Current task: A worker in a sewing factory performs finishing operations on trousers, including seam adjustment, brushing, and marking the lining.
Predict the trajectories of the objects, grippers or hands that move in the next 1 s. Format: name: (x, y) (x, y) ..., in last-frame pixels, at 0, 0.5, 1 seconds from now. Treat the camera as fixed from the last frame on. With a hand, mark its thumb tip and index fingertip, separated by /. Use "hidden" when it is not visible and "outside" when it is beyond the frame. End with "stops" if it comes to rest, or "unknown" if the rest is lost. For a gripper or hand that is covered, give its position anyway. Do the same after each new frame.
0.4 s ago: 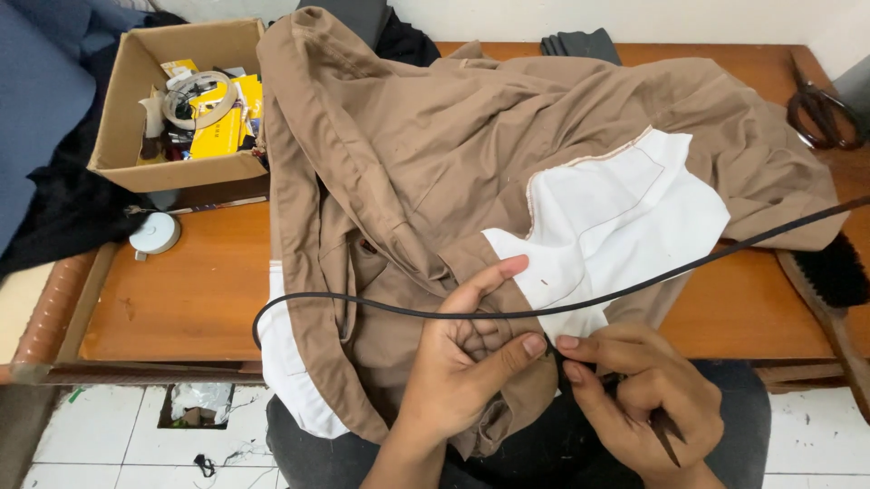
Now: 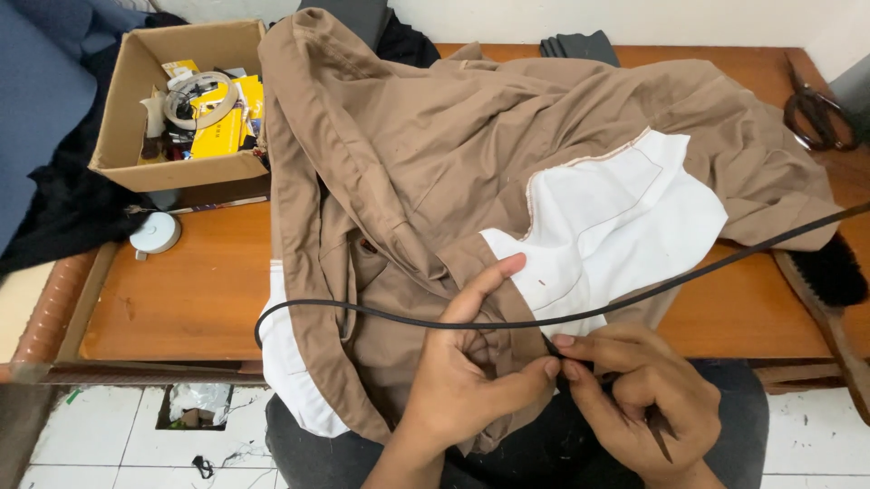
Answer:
left hand: (556, 360)/(531, 258) (541, 347)/(524, 256) (543, 343)/(525, 262)

